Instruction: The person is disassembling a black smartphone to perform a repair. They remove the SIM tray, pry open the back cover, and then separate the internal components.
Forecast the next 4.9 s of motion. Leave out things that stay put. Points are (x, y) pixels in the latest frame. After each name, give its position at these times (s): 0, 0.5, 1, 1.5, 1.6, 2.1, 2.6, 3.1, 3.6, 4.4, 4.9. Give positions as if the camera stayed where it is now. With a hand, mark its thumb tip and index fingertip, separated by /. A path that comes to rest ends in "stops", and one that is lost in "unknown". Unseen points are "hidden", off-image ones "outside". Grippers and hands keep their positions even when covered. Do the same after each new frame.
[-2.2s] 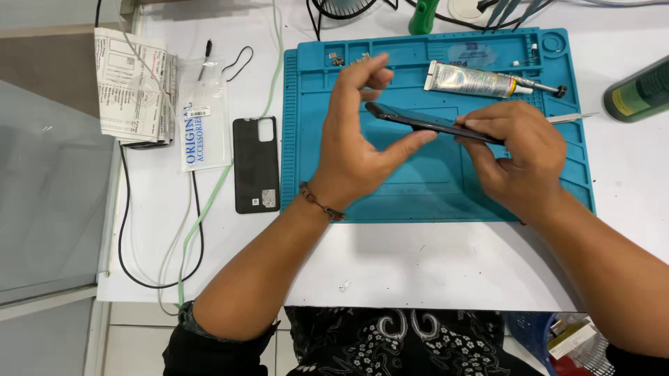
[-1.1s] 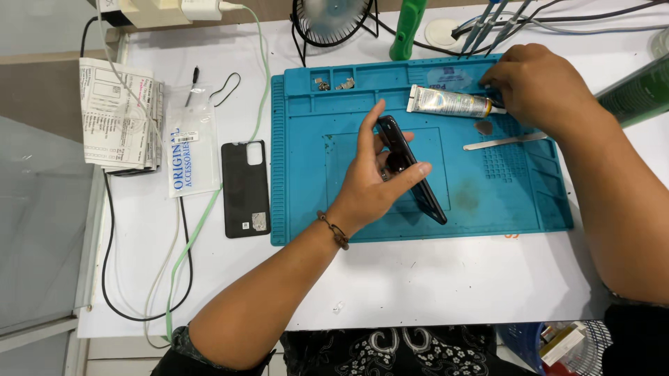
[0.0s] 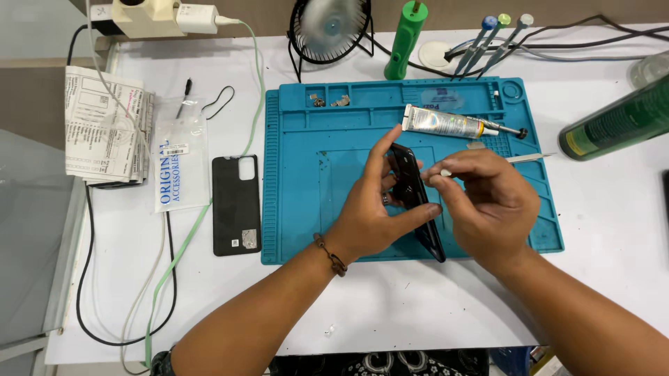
black smartphone: (417, 202) (420, 200) (420, 200) (422, 202) (425, 201) (424, 199) (423, 200) (404, 181) (417, 165) (416, 159) (413, 159)
small SIM ejector pin: (443, 173) (443, 170) (425, 179) (425, 179) (440, 190) (500, 86) (494, 90) hidden hidden hidden hidden
left hand: (435, 209)/(401, 128) (439, 207)/(406, 129) (438, 210)/(411, 138) (440, 213)/(419, 148) (446, 208)/(419, 144) (439, 205)/(411, 134) (438, 207)/(413, 132) (418, 189)/(385, 114) (411, 177)/(384, 109) (376, 153)/(361, 126) (371, 153)/(361, 133)
right hand: (435, 176)/(448, 171) (434, 174)/(449, 168) (431, 181)/(436, 181) (431, 183)/(438, 185) (456, 191)/(454, 191) (500, 90)/(506, 84) (493, 97)/(499, 88) (425, 211)/(417, 144) (409, 215)/(422, 146) (403, 209)/(439, 138) (401, 209)/(438, 140)

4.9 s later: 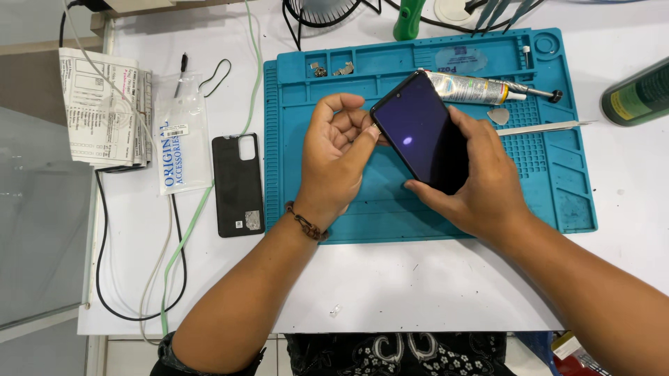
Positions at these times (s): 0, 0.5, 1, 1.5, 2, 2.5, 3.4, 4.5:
black smartphone: (423, 133) (425, 129) (425, 130) (429, 127) (430, 126) (434, 125) (436, 125) (431, 134)
SIM card tray: hidden hidden (378, 125) (379, 123) (378, 122) (377, 120) (315, 114) (318, 115)
left hand: (374, 128)/(362, 106) (377, 122)/(374, 114) (375, 122)/(376, 128) (374, 121)/(371, 128) (369, 124)/(365, 129) (362, 124)/(354, 128) (300, 109)/(305, 117) (309, 116)/(312, 113)
right hand: (409, 188)/(451, 110) (410, 184)/(458, 107) (412, 184)/(458, 109) (415, 181)/(462, 103) (415, 180)/(463, 104) (417, 178)/(464, 102) (420, 177)/(466, 102) (422, 182)/(445, 113)

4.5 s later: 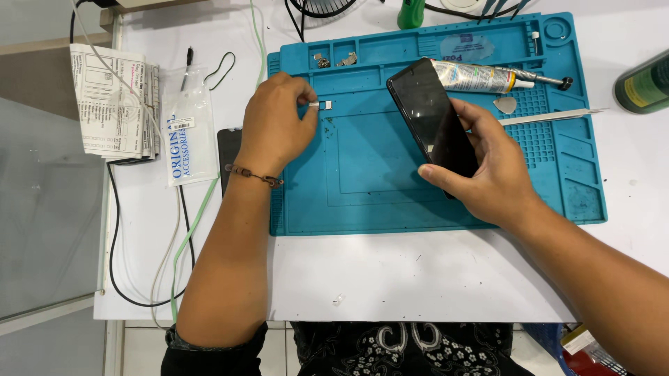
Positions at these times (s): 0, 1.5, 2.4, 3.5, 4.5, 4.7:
black smartphone: (433, 123) (421, 136) (420, 135) (420, 130) (423, 123) (425, 123)
left hand: (311, 106)/(314, 103) (382, 124)/(393, 78) (379, 125)/(391, 82) (378, 130)/(391, 82) (396, 151)/(407, 138) (399, 155)/(411, 139)
right hand: (423, 171)/(447, 101) (419, 186)/(428, 114) (415, 187)/(431, 112) (409, 184)/(445, 106) (419, 171)/(449, 100) (417, 170)/(451, 97)

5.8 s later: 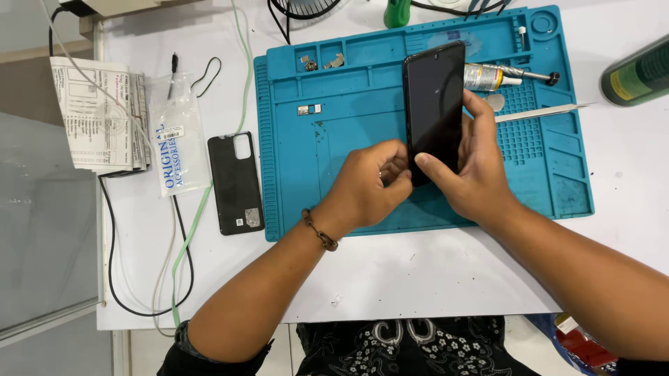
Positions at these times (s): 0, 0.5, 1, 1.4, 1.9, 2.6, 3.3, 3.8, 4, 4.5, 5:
black smartphone: (434, 111) (437, 108) (450, 104) (454, 101) (392, 132) (398, 169) (384, 177) (390, 180) (393, 181) (397, 180) (407, 185)
thin grey pry pick: (494, 101) (494, 101) (494, 101) (494, 101) (493, 101) (492, 100) (488, 101) (482, 103) (462, 105) (459, 106) (456, 107)
left hand: (406, 176)/(405, 178) (407, 177)/(403, 176) (413, 176)/(424, 161) (415, 174)/(428, 149) (338, 132)/(341, 133) (384, 171)/(385, 159) (397, 170)/(391, 155) (407, 182)/(406, 166) (411, 183)/(412, 168) (416, 186)/(417, 168) (425, 195)/(427, 174)
right hand: (421, 155)/(455, 89) (408, 159)/(450, 93) (420, 147)/(453, 94) (446, 137)/(454, 100) (490, 105)/(493, 107) (492, 100)/(517, 101) (492, 104)/(507, 101) (480, 106)/(502, 104) (484, 111)/(497, 103) (457, 114)/(463, 105) (457, 113)/(466, 103)

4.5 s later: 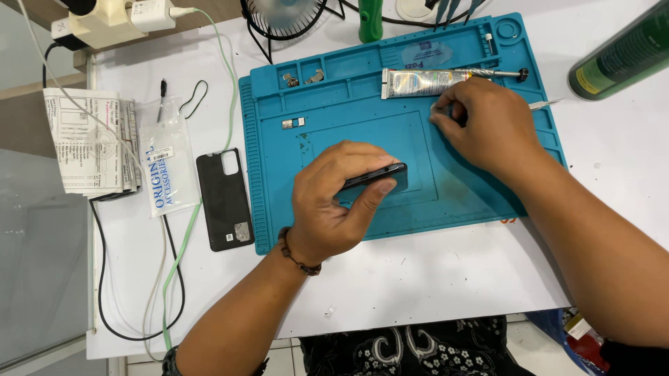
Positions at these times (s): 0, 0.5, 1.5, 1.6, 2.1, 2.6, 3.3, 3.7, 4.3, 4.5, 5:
black smartphone: (372, 178) (383, 182) (376, 173) (378, 175) (382, 180) (387, 181) (390, 183) (390, 180) (376, 180) (368, 178) (371, 172)
thin grey pry pick: (437, 111) (435, 112) (415, 166) (414, 166) (420, 168) (428, 169) (431, 173) (424, 175) (401, 176) (387, 171) (387, 170)
left hand: (391, 181)/(391, 165) (400, 190)/(401, 170) (388, 176)/(392, 160) (390, 179)/(395, 163) (399, 185)/(403, 167) (405, 185)/(413, 168) (400, 189)/(408, 169) (403, 184)/(410, 170) (405, 184)/(407, 166) (397, 180)/(399, 162) (393, 179)/(402, 159)
right hand: (435, 119)/(440, 110) (435, 117)/(443, 107) (431, 169)/(436, 159) (430, 168)/(434, 159) (432, 171)/(442, 166) (450, 163)/(440, 173) (449, 173)/(438, 178) (438, 167)/(424, 179) (411, 165)/(401, 177) (395, 165)/(387, 169) (395, 180)/(384, 171)

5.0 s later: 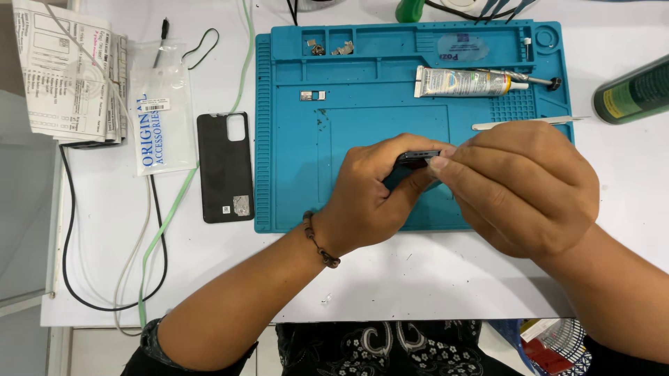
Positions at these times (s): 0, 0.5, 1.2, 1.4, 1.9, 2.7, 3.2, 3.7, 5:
black smartphone: (414, 161) (412, 159) (436, 170) (448, 181) (444, 172) (432, 170) (430, 172) (425, 176) (416, 182)
thin grey pry pick: (434, 161) (432, 157) (460, 171) (463, 182) (467, 169) (454, 163) (449, 164) (446, 165) (430, 174)
left hand: (439, 172)/(451, 152) (437, 170)/(443, 151) (422, 181)/(434, 173) (394, 192)/(418, 185) (435, 178)/(433, 167) (427, 168)/(414, 175) (425, 170)/(408, 180) (421, 176)/(401, 186) (383, 169)/(390, 191)
right hand: (452, 174)/(436, 162) (449, 146)/(437, 155) (466, 157)/(471, 164) (467, 180)/(478, 179) (469, 168)/(478, 168) (456, 166)/(463, 164) (452, 169)/(459, 167) (449, 168)/(457, 162) (445, 178)/(437, 174)

